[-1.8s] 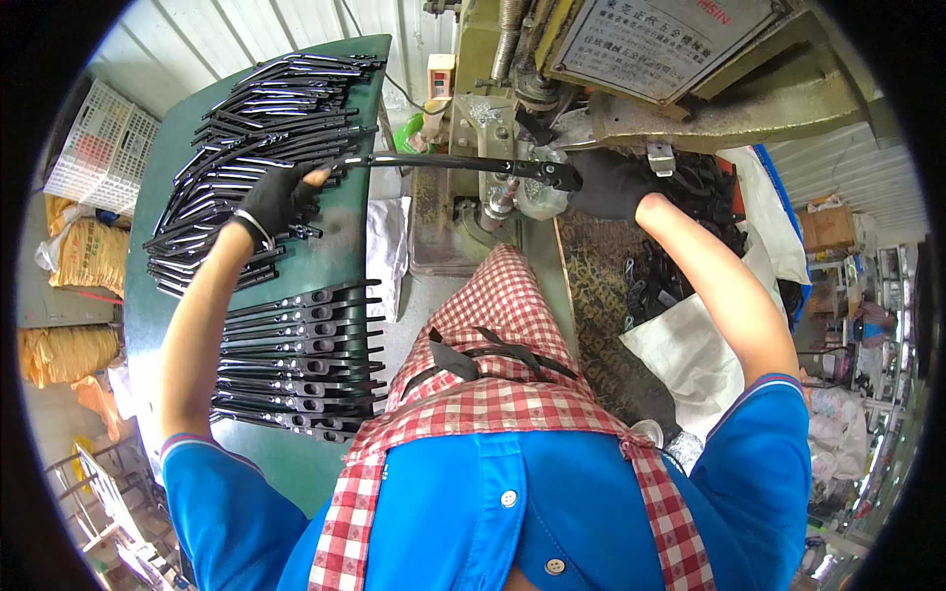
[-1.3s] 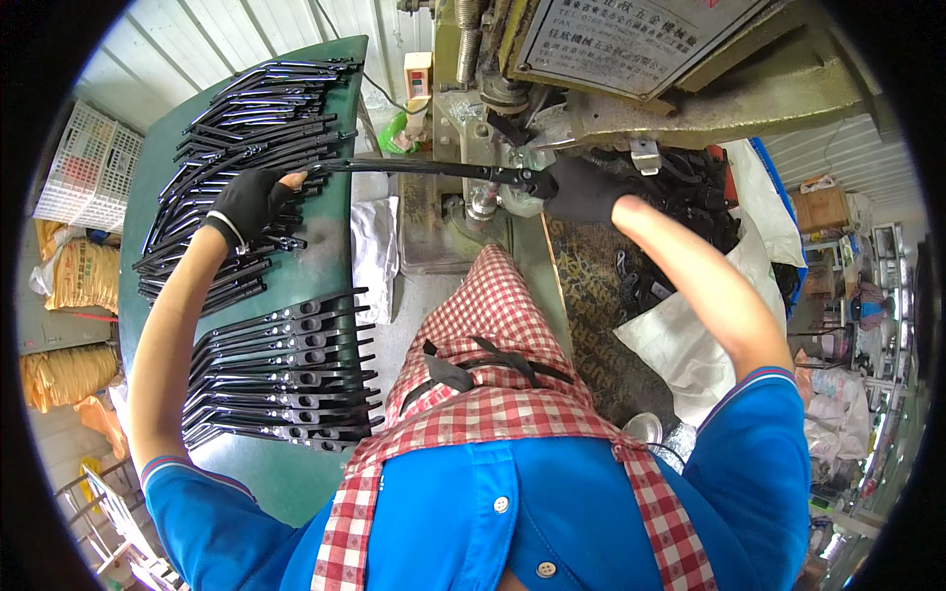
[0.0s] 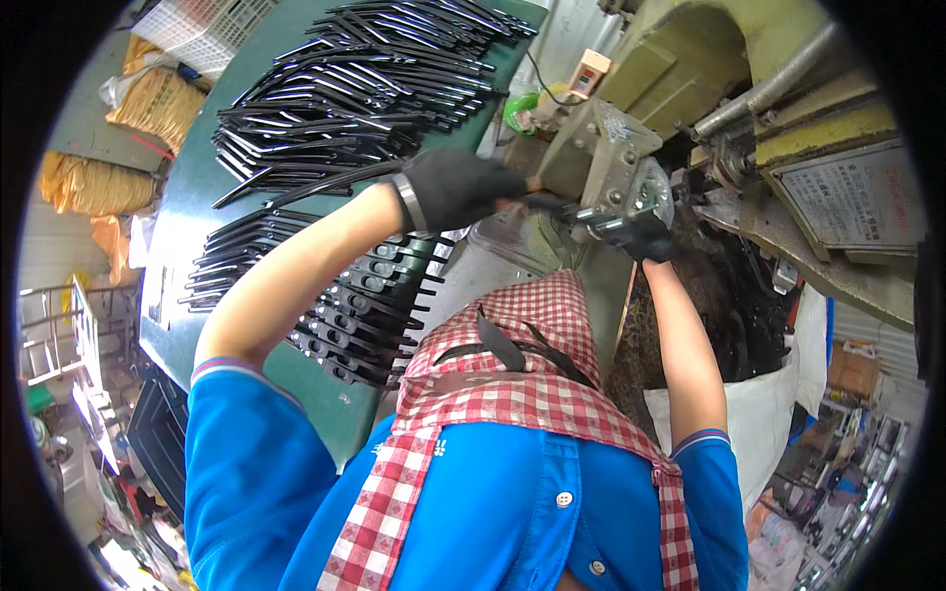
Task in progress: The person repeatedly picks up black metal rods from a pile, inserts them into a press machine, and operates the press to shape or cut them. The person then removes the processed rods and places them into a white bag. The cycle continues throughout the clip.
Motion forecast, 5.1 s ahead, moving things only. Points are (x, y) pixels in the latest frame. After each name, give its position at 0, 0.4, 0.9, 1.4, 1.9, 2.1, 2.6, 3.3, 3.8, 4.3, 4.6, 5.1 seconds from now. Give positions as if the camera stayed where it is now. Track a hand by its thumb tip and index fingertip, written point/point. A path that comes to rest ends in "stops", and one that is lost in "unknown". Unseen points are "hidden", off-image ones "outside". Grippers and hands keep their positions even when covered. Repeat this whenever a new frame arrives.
bent black metal rod with end bracket: (458, 183) (310, 257) hidden hidden hidden hidden hidden hidden hidden hidden hidden hidden
bent black metal rod: hidden hidden hidden (357, 184) (512, 215) (546, 224) (530, 226) (528, 168) (510, 153) (518, 134) (510, 120) (510, 133)
black metal end bracket: hidden hidden hidden hidden (753, 312) (709, 290) (694, 280) (686, 238) (686, 229) (686, 233) (680, 234) (684, 227)
left hand: (501, 206)/(530, 189) (293, 261)/(297, 254) (294, 205)/(301, 180) (368, 194)/(375, 175) (534, 237)/(531, 211) (583, 249)/(555, 232) (575, 258)/(547, 233) (592, 200)/(570, 180) (589, 198)/(573, 180) (599, 194)/(575, 177) (601, 183)/(580, 157) (507, 143)/(482, 130)
right hand: (620, 223)/(625, 219) (634, 224)/(640, 220) (652, 209)/(646, 205) (731, 308)/(740, 304) (795, 310)/(788, 315) (782, 290)/(775, 304) (757, 270)/(746, 296) (753, 231)/(742, 238) (742, 223)/(729, 207) (668, 239)/(684, 212) (661, 244)/(680, 232) (666, 234)/(682, 213)

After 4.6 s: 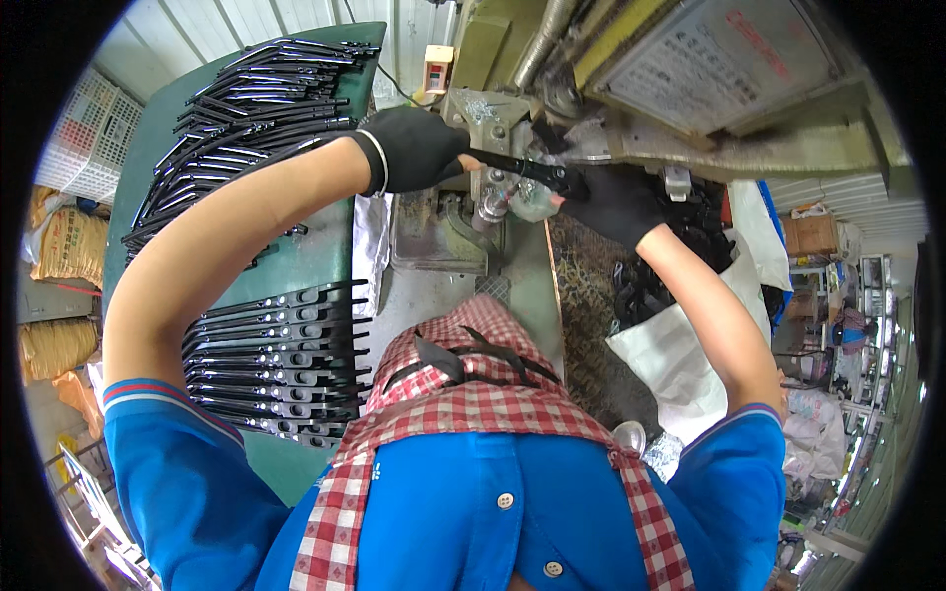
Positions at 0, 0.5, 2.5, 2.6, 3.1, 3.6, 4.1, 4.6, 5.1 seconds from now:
bent black metal rod: (370, 145) (373, 157) (238, 312) hidden hidden hidden hidden hidden hidden
bent black metal rod: (199, 275) (199, 275) (199, 275) (211, 264) (206, 276) (267, 217) (377, 255) (427, 254) (425, 250)
black metal end bracket: (573, 183) (574, 175) (318, 296) hidden hidden hidden hidden hidden hidden
black metal end bracket: hidden hidden hidden hidden hidden hidden (710, 261) (627, 227) (617, 246)
left hand: (472, 168)/(446, 152) (372, 168)/(348, 165) (235, 299)/(230, 287) (212, 264)/(198, 254) (190, 277)/(182, 284) (234, 251)/(225, 242) (346, 278)/(317, 290) (405, 268)/(377, 295) (392, 267)/(354, 284)
right hand: (558, 200)/(573, 181) (559, 189)/(568, 162) (533, 182)/(536, 179) (542, 181)/(546, 181) (518, 174)/(520, 171) (691, 278)/(695, 281) (724, 248)/(723, 239) (712, 213)/(712, 200) (686, 199)/(676, 206)

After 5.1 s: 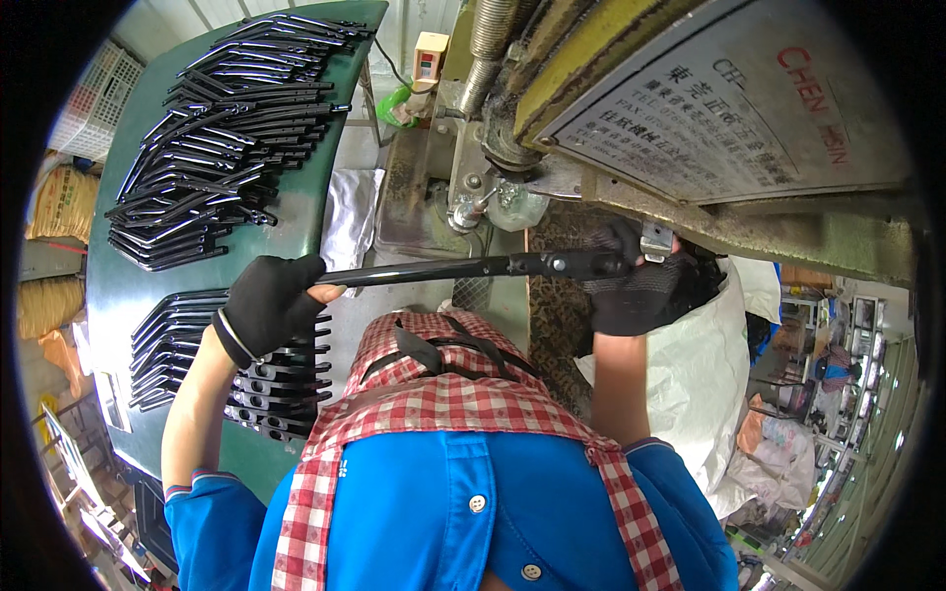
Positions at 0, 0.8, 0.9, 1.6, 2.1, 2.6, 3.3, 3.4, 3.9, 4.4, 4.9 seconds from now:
bent black metal rod: (370, 276) (373, 256) (365, 249) (363, 184) (341, 170) (340, 172) (216, 308) (215, 304) hidden hidden hidden
bent black metal rod: hidden hidden hidden hidden hidden hidden hidden hidden hidden (216, 263) (295, 251)
black metal end bracket: (599, 264) (561, 226) (556, 223) (540, 201) (550, 211) (527, 190) (294, 294) (293, 292) hidden hidden hidden
black metal end bracket: hidden hidden hidden hidden hidden hidden hidden hidden hidden (676, 293) (582, 259)
left hand: (340, 287)/(308, 296) (347, 272)/(323, 279) (347, 264)/(317, 266) (340, 192)/(314, 190) (379, 188)/(387, 173) (422, 196)/(439, 170) (208, 310)/(210, 306) (201, 291)/(198, 287) (189, 280)/(195, 247) (253, 258)/(256, 236) (309, 258)/(318, 230)
right hand: (677, 233)/(664, 242) (587, 199)/(570, 218) (582, 196)/(567, 219) (563, 184)/(555, 205) (527, 231)/(529, 225) (502, 195)/(511, 191) (536, 177)/(534, 176) (530, 178)/(529, 175) (535, 247)/(539, 246) (665, 298)/(678, 298) (564, 278)/(573, 251)

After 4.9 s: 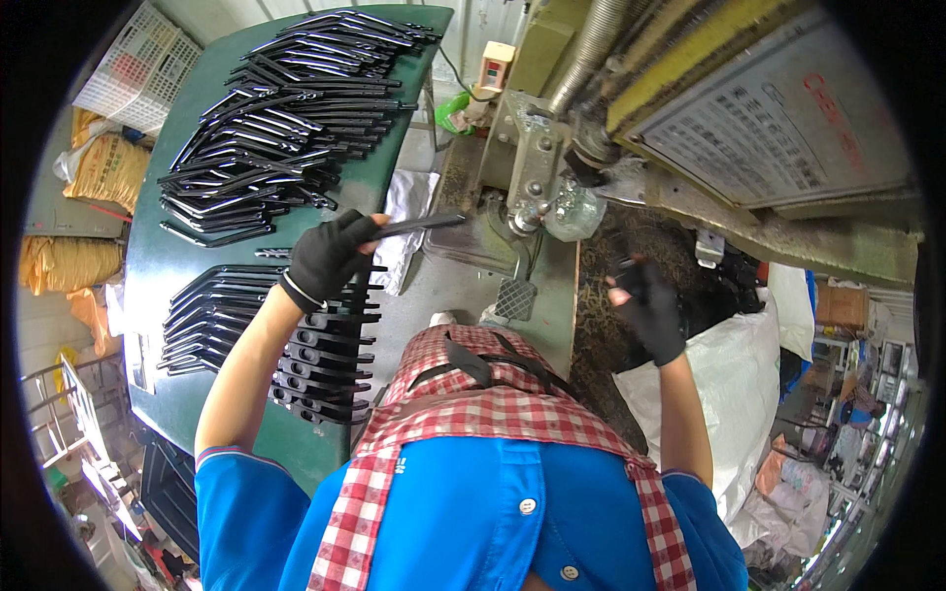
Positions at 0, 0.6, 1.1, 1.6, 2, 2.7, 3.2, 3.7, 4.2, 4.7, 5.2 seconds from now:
bent black metal rod: (355, 236) (399, 276) (415, 248) (419, 158) (407, 149) (400, 159) (330, 236) (269, 265) hidden hidden hidden
bent black metal rod: (210, 242) (210, 242) (210, 242) (210, 242) (210, 242) (210, 242) (210, 242) (210, 242) (213, 232) (140, 233) (360, 204)
black metal end bracket: (630, 276) (590, 293) (585, 273) (603, 222) (595, 223) (602, 228) (518, 242) (353, 273) hidden hidden hidden
left hand: (369, 244)/(381, 218) (445, 290)/(417, 274) (465, 265)/(435, 248) (492, 188)/(460, 173) (497, 186)/(472, 167) (482, 198)/(468, 173) (379, 247)/(393, 230) (259, 230)/(250, 222) (211, 217)/(209, 227) (140, 225)/(149, 229) (321, 221)/(309, 225)
right hand: (614, 291)/(624, 265) (576, 312)/(593, 280) (568, 291)/(588, 260) (579, 232)/(597, 217) (570, 241)/(596, 219) (560, 223)/(565, 217) (567, 210)/(571, 208) (583, 199)/(586, 198) (569, 196)/(572, 185) (645, 275)/(666, 256) (632, 256)/(640, 237)

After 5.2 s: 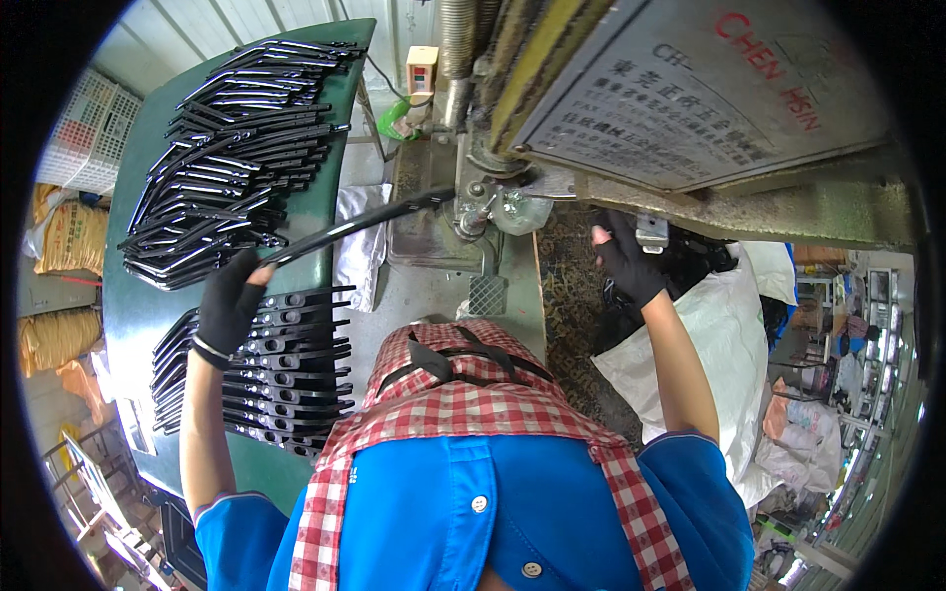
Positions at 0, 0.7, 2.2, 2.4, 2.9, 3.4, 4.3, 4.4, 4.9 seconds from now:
bent black metal rod: (296, 250) (346, 280) (347, 184) (345, 180) (345, 185) (347, 204) (241, 306) (241, 306) hidden
bent black metal rod: hidden hidden hidden hidden hidden hidden (182, 284) (184, 278) (163, 299)
black metal end bracket: (609, 236) (550, 265) (540, 204) (541, 201) (553, 213) (543, 179) (316, 296) (316, 296) hidden
left hand: (269, 267)/(260, 272) (307, 288)/(291, 306) (329, 185)/(317, 184) (355, 201)/(359, 172) (360, 198)/(357, 183) (405, 215)/(429, 188) (190, 276)/(176, 281) (187, 265)/(175, 279) (163, 285)/(166, 289)
right hand: (588, 238)/(594, 216) (531, 282)/(534, 250) (513, 229)/(542, 212) (516, 223)/(540, 195) (501, 276)/(499, 266) (516, 200)/(521, 194) (532, 169)/(529, 174) (538, 178)/(534, 180) (498, 200)/(503, 184)

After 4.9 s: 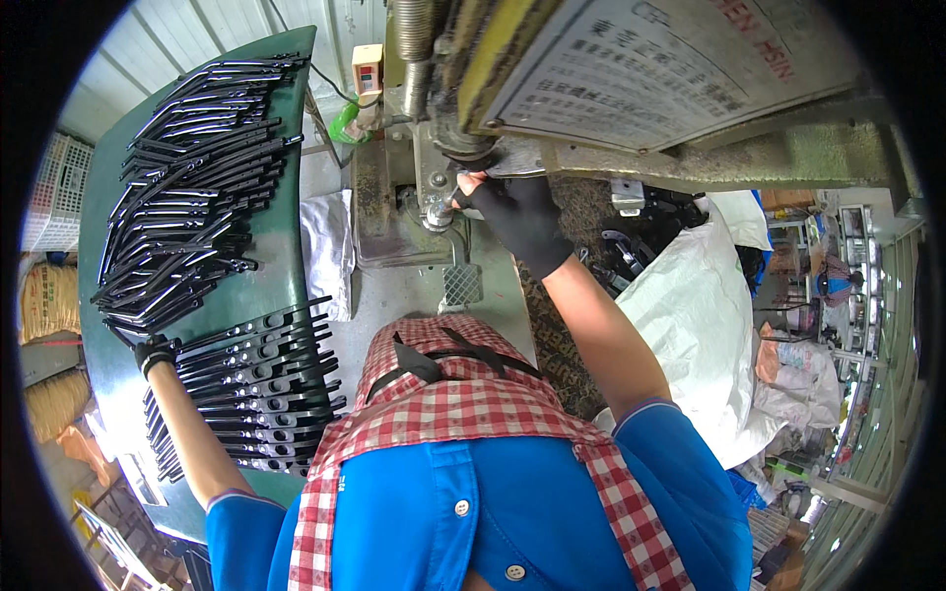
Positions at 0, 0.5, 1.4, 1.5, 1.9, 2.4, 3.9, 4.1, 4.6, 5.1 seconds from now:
bent black metal rod: (145, 343) (164, 281) (312, 286) (312, 289) (318, 277) (327, 260) (308, 201) (304, 191) (210, 348) (220, 446)
black metal end bracket: hidden hidden (540, 258) (527, 254) (515, 255) (516, 227) (511, 202) (498, 182) (323, 316) (313, 448)
left hand: (142, 329)/(146, 332) (155, 324)/(151, 316) (254, 312)/(241, 321) (254, 314)/(233, 322) (260, 295)/(243, 300) (271, 284)/(254, 295) (335, 209)/(327, 194) (359, 201)/(372, 172) (226, 364)/(229, 347) (217, 442)/(220, 439)
right hand: (462, 188)/(465, 172) (586, 227)/(597, 214) (545, 257)/(528, 241) (530, 255)/(537, 245) (514, 241)/(539, 251) (510, 211)/(525, 214) (473, 244)/(473, 240) (474, 205)/(476, 200) (468, 189)/(486, 185) (495, 152)/(497, 159)

